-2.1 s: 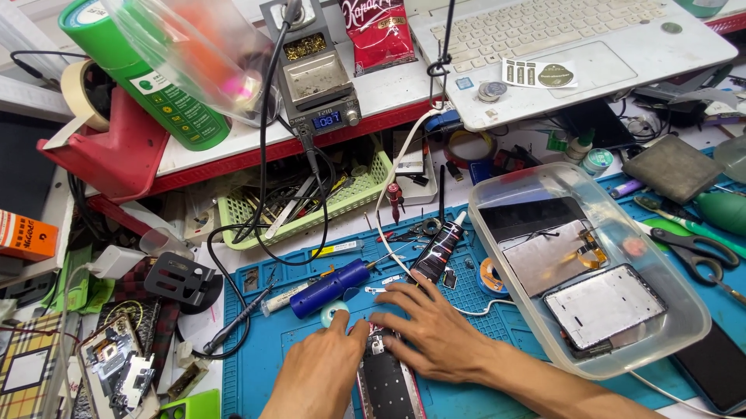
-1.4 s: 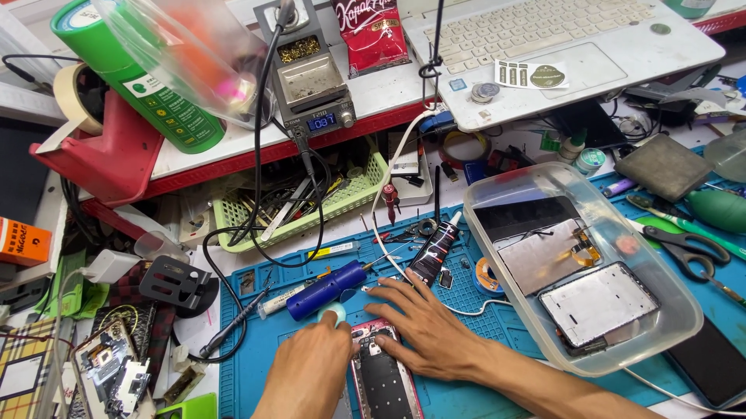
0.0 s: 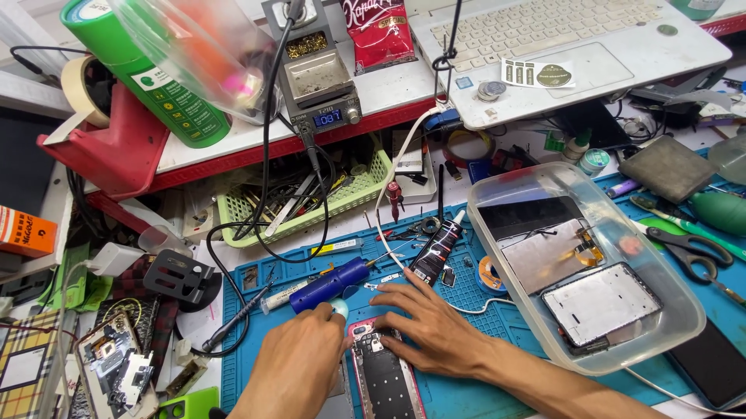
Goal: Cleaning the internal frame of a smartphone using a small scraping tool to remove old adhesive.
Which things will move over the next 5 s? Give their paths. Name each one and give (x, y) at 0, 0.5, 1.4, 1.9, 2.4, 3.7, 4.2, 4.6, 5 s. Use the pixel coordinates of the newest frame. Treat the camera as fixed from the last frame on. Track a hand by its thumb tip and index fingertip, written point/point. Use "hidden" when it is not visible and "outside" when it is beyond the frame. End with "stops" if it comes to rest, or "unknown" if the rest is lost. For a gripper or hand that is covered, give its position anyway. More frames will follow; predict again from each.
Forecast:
pink smartphone frame: (385, 377) (387, 375) (388, 375) (391, 376) (391, 376) (394, 379) (396, 383) (401, 387) (403, 388)
left hand: (346, 344)/(332, 341) (335, 347)/(355, 331) (373, 333)/(360, 328) (392, 345)/(376, 342) (393, 340)/(379, 338) (360, 366)/(397, 337) (381, 357)/(396, 338) (388, 353)/(396, 336) (389, 358)/(403, 336)
right hand: (380, 342)/(375, 328) (380, 337)/(385, 328) (385, 319)/(383, 311) (406, 307)/(392, 307) (401, 312)/(390, 312) (414, 319)/(390, 312) (415, 318)/(389, 311) (414, 321)/(391, 316) (412, 327)/(400, 323)

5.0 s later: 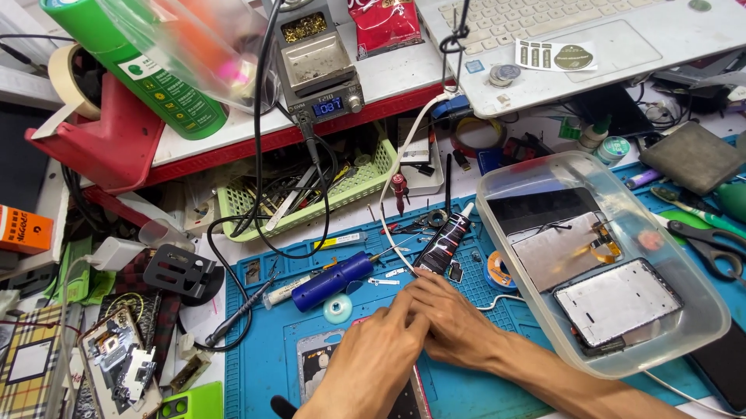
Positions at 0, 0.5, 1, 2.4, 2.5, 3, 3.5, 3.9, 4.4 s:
left hand: (391, 356)/(406, 334) (393, 338)/(398, 331) (391, 330)/(396, 318) (394, 344)/(404, 321) (402, 337)/(407, 324) (405, 336)/(416, 305) (397, 342)/(406, 327) (387, 338)/(394, 325) (414, 342)/(390, 328)
right hand: (415, 324)/(403, 320) (416, 320)/(398, 314) (414, 318)/(395, 311) (415, 323)/(398, 316) (403, 326)/(400, 318) (397, 334)/(391, 312) (403, 323)/(398, 316) (411, 317)/(396, 315) (415, 319)/(396, 316)

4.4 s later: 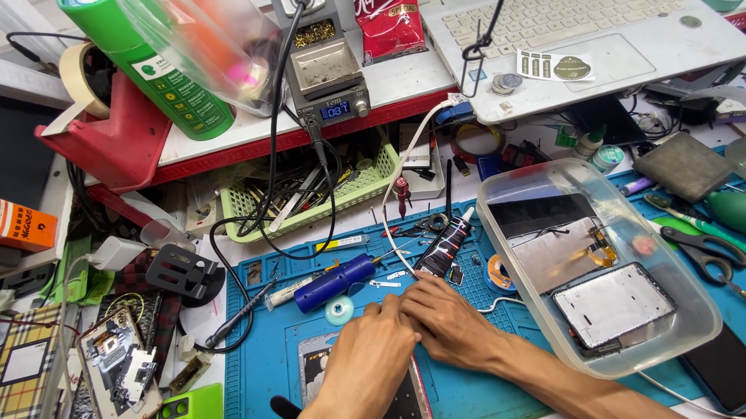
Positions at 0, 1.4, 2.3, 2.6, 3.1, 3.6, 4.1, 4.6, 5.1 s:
pink smartphone frame: (403, 384) (401, 382) (397, 377) (396, 377) (397, 377) (396, 375) (392, 372) stops
left hand: (416, 344)/(393, 330) (410, 343)/(388, 330) (376, 374)/(389, 330) (375, 350)/(389, 328) (383, 398)/(390, 329) (370, 373)/(388, 323) (339, 337)/(366, 305) (345, 330)/(370, 317) (353, 332)/(380, 310)
right hand: (418, 321)/(399, 317) (407, 315)/(399, 319) (405, 315)/(401, 318) (405, 315)/(401, 318) (406, 315)/(402, 317) (405, 315)/(398, 315) (393, 329)/(392, 317) (396, 320)/(401, 316) (403, 310)/(404, 307)

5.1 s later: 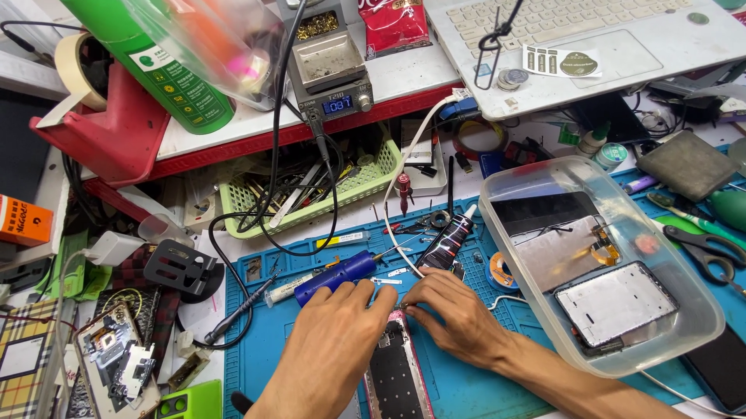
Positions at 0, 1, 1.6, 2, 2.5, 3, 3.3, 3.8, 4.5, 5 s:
pink smartphone frame: (393, 369) (390, 368) (390, 368) (392, 374) (389, 370) (394, 366) (403, 363) (412, 360) stops
small metal scraping tool: hidden hidden hidden (365, 302) (352, 363) (354, 379) (366, 373) (377, 366) (398, 415) (403, 414)
left hand: (353, 329)/(381, 307) (325, 334)/(339, 314) (327, 336)/(336, 330) (357, 313)/(344, 313) (343, 369)/(342, 385) (346, 382)/(356, 402) (357, 377)/(368, 392) (369, 371)/(381, 365) outside/(391, 412) outside/(393, 409)
right hand: (405, 308)/(405, 305) (395, 345)/(387, 301) (393, 351)/(387, 304) (419, 339)/(394, 311) (426, 415)/(425, 369) (429, 416)/(416, 357) (436, 407)/(422, 346) (445, 394)/(438, 335) (445, 418)/(433, 368) outside/(433, 368)

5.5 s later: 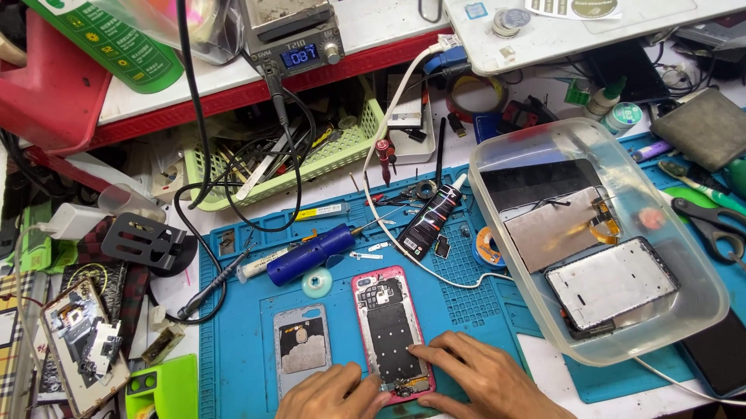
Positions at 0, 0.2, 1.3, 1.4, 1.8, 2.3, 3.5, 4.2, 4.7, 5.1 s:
left hand: (391, 398)/(371, 385) (391, 402)/(371, 386) (411, 380)/(400, 374) (426, 377)/(418, 371) (420, 375)/(416, 364) (430, 376)/(415, 363) (429, 384)/(416, 377) (424, 370)/(415, 365) (424, 366)/(409, 352) (416, 370)/(403, 361)
right hand: (422, 399)/(412, 347) (420, 400)/(412, 347) (421, 392)/(411, 349) (420, 390)/(423, 360) (422, 392)/(421, 358) (427, 383)/(411, 355) (421, 392)/(422, 356) (438, 385)/(422, 360) (423, 396)/(430, 369) (420, 397)/(423, 366)

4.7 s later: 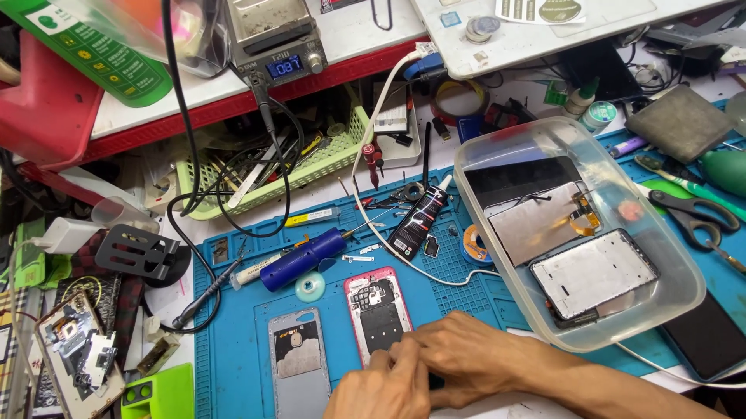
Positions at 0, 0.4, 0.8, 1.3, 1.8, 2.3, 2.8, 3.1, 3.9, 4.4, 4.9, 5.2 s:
left hand: (417, 364)/(402, 351) (409, 368)/(396, 361) (409, 367)/(399, 372) (410, 377)/(402, 369) (408, 377)/(401, 371) (389, 375)/(384, 375) (394, 376)/(388, 377) (415, 387)/(413, 367) (419, 382)/(409, 375) (410, 377)/(399, 370) (385, 366)/(377, 371) (387, 368)/(378, 370)
right hand: (416, 393)/(422, 366) (413, 394)/(416, 363) (415, 390)/(426, 367) (412, 397)/(412, 365) (414, 395)/(423, 367) (418, 377)/(424, 369) (421, 373)/(426, 366) (426, 378)/(412, 366) (427, 375)/(429, 364) (420, 369)/(432, 367) (404, 363)/(417, 360) (402, 364)/(417, 360)

